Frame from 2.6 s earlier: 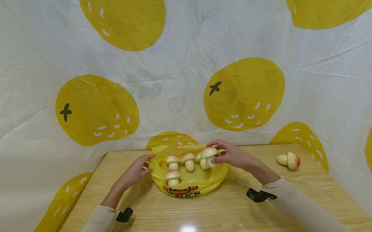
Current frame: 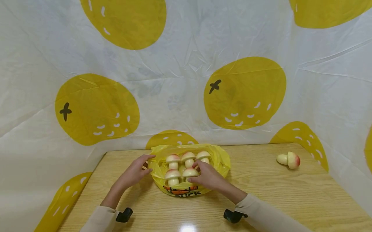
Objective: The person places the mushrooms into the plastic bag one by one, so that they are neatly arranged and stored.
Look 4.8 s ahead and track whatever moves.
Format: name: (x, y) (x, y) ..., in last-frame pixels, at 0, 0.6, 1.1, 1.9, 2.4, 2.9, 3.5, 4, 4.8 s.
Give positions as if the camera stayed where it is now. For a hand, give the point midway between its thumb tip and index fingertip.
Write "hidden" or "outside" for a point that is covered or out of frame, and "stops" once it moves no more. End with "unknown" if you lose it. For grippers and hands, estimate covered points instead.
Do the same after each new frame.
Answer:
right hand: (193, 175) (194, 174) (197, 172) (200, 170) (205, 167) (220, 156) (240, 152) (257, 151) (279, 149)

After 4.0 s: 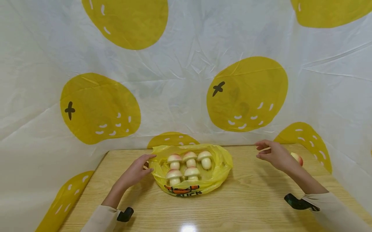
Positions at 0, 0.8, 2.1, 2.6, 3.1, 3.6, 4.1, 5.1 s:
cream mushroom with red-tipped cap: (295, 159) (295, 159) (290, 161) (284, 161) (281, 165) (279, 165) (279, 164) (266, 159)
right hand: (259, 151) (282, 150) (297, 158) (293, 159) (282, 160) (283, 161) (281, 160) (268, 155)

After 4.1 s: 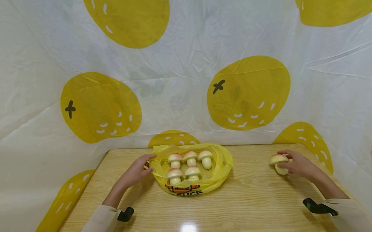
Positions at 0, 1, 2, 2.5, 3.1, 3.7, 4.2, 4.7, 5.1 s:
cream mushroom with red-tipped cap: (280, 164) (267, 158) (248, 152) (236, 150) (220, 149) (209, 153) (205, 162) (206, 168) (208, 170)
right hand: (282, 160) (269, 155) (251, 148) (239, 148) (223, 146) (211, 150) (207, 161) (209, 168) (210, 170)

